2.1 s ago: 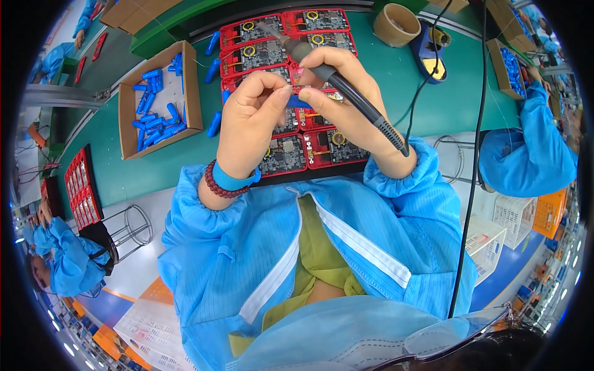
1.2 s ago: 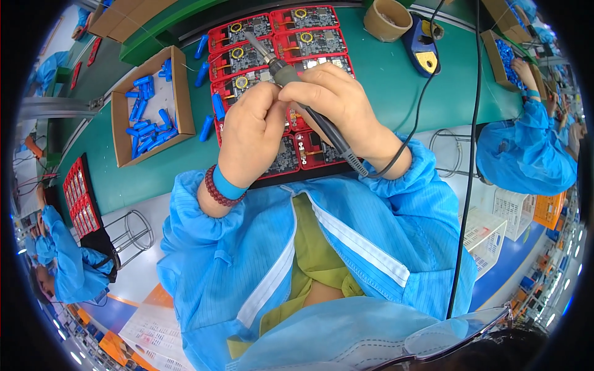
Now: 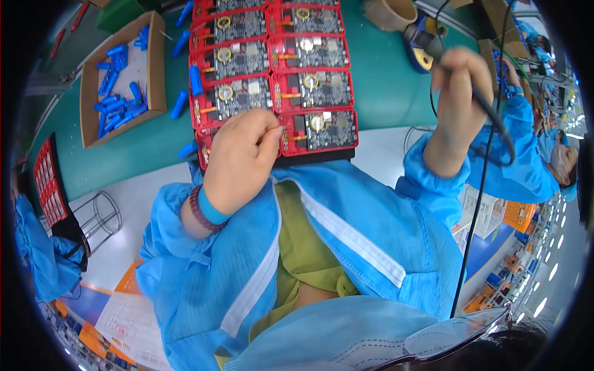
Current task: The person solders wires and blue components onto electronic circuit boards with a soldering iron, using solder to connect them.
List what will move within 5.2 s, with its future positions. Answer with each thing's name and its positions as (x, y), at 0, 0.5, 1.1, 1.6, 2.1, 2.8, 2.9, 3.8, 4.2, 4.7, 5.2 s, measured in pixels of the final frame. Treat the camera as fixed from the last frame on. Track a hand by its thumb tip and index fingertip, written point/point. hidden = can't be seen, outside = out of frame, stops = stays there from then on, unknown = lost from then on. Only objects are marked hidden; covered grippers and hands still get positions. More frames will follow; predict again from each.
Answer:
black soldering iron: (457, 74) (388, 156) (388, 152) (387, 152) (391, 150) (386, 148) (391, 148) (440, 96) (420, 91) (329, 88) (336, 100)
blue cylindrical battery with wires: hidden hidden hidden hidden hidden hidden hidden hidden hidden (233, 100) (297, 126)
left hand: (272, 131)/(268, 131) (291, 124)/(287, 123) (293, 118)/(288, 119) stops
right hand: (455, 68)/(442, 57) (371, 162)/(368, 150) (366, 153)/(364, 144) (366, 153)/(364, 145) (374, 153)/(369, 143) (365, 151)/(363, 142) (374, 151)/(369, 143) (456, 109)/(441, 80) (432, 101)/(415, 74) (291, 113)/(294, 70) (302, 95)/(294, 75)

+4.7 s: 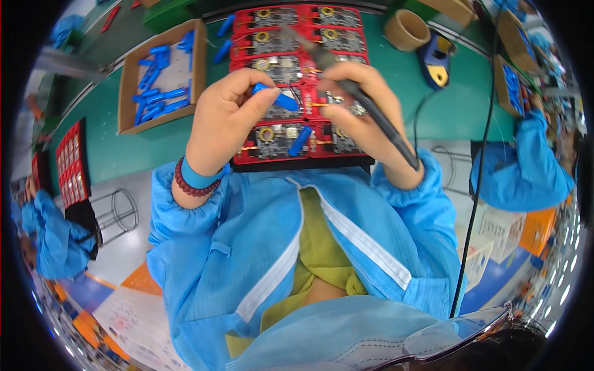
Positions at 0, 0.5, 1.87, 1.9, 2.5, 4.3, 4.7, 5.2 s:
black soldering iron: (357, 93) (363, 102) (399, 91) (421, 88) (487, 23) (405, 111) (405, 112) (434, 95)
blue cylindrical battery with wires: (276, 96) (326, 122) hidden hidden hidden hidden hidden hidden
left hand: (274, 94)/(271, 90) (325, 107)/(329, 98) (302, 86)/(303, 84) (284, 74)/(284, 73) (288, 87)/(285, 87) (317, 86)/(317, 86) (319, 87)/(318, 85) (316, 84)/(314, 81)
right hand: (324, 112)/(330, 75) (335, 97)/(330, 79) (390, 96)/(390, 80) (405, 86)/(406, 71) (468, 4)/outside (384, 101)/(377, 100) (383, 105)/(378, 103) (440, 97)/(429, 81)

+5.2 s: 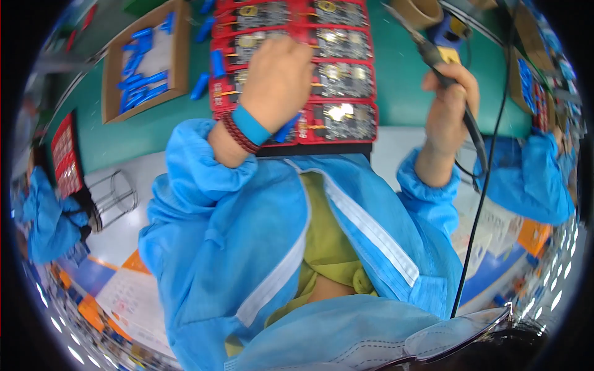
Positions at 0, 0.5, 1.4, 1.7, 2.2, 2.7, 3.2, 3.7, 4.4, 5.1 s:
black soldering iron: (445, 82) (459, 88) (370, 83) (375, 89) (413, 86) (501, 6) (422, 66) (405, 56) stops
blue cylindrical battery with wires: hidden hidden (320, 101) (325, 114) hidden hidden hidden hidden hidden hidden
left hand: (308, 61)/(306, 58) (159, 70)/(162, 63) (324, 85)/(327, 87) (333, 85)/(339, 85) (307, 73)/(309, 69) (281, 54)/(275, 55) (311, 31)/(302, 30) stops
right hand: (453, 85)/(441, 65) (473, 91)/(453, 66) (336, 82)/(345, 54) (350, 81)/(355, 63) (395, 76)/(398, 58) unknown

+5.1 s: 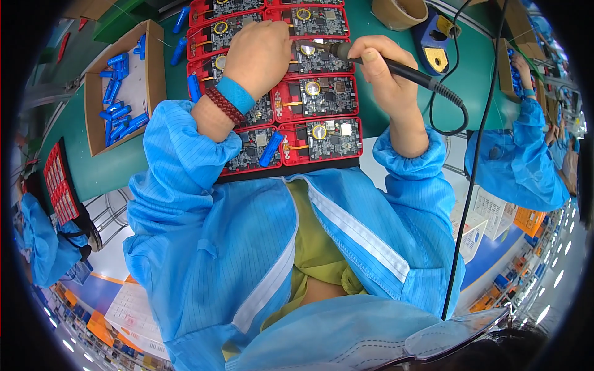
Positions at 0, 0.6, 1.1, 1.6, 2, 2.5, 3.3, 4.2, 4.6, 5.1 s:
black soldering iron: (388, 65) (385, 63) (386, 65) (388, 64) (385, 61) (382, 60) (437, 78) (436, 78) (434, 82) (431, 88)
left hand: (288, 38)/(278, 40) (289, 38)/(279, 41) (288, 37)/(280, 40) (287, 38)/(280, 40) (285, 41)/(284, 40) (286, 41)/(282, 42) (285, 41)/(281, 41) (101, 79)/(103, 73) (121, 77)/(122, 69) (125, 62)/(133, 56)
right hand: (360, 52)/(352, 53) (357, 53)/(350, 52) (359, 55)/(351, 54) (361, 52)/(353, 51) (357, 49)/(351, 50) (354, 49)/(348, 50) (433, 73)/(422, 58) (434, 76)/(429, 64) (430, 80)/(425, 69) (418, 83)/(417, 68)

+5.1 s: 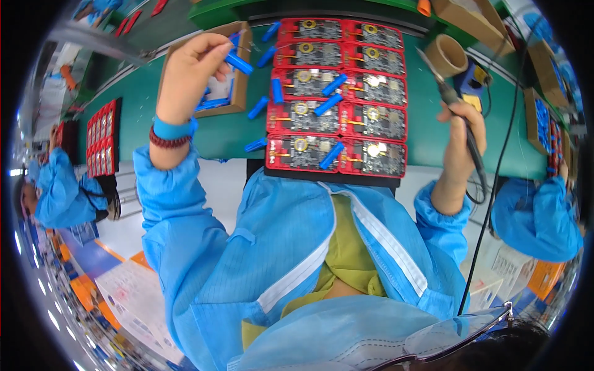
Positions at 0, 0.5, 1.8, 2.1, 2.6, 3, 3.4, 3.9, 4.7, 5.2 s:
black soldering iron: (462, 121) (421, 119) (484, 84) (498, 18) (468, 77) (431, 64) (428, 62) (430, 63) (426, 62) (439, 63)
blue cylindrical battery with wires: (238, 62) (369, 131) (315, 101) (322, 96) (341, 76) stops
left hand: (225, 47)/(230, 46) (376, 107)/(376, 104) (332, 63)/(329, 66) (338, 60)/(335, 64) (351, 47)/(347, 48) stops
right hand: (452, 116)/(452, 104) (392, 108)/(402, 88) (471, 66)/(476, 58) (496, 1)/outside (457, 63)/(446, 64) (407, 50)/(401, 53) (403, 50)/(397, 53) (408, 50)/(402, 52) (402, 50)/(396, 50) (420, 49)/(410, 49)

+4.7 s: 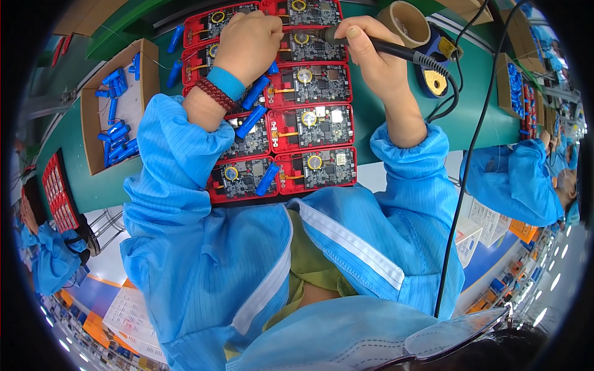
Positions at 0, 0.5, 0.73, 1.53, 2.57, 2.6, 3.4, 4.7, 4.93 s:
black soldering iron: (381, 45) (399, 49) (424, 69) (449, 108) (372, 134) (375, 136) (353, 134) (385, 7) (376, 3)
blue cylindrical battery with wires: (273, 68) (272, 67) (274, 67) (269, 56) stops
left hand: (277, 32)/(275, 35) (279, 33)/(275, 33) (279, 32)/(275, 32) (112, 101)/(112, 97) (305, 126)/(305, 130) (312, 133)/(311, 137) (317, 114)/(316, 113) (279, 1)/(273, 4) outside/(270, 4)
right hand: (345, 33)/(337, 33) (371, 32)/(357, 32) (419, 56)/(399, 43) (471, 126)/(445, 89) (333, 126)/(340, 109) (339, 126)/(345, 112) (331, 127)/(335, 110) outside outside

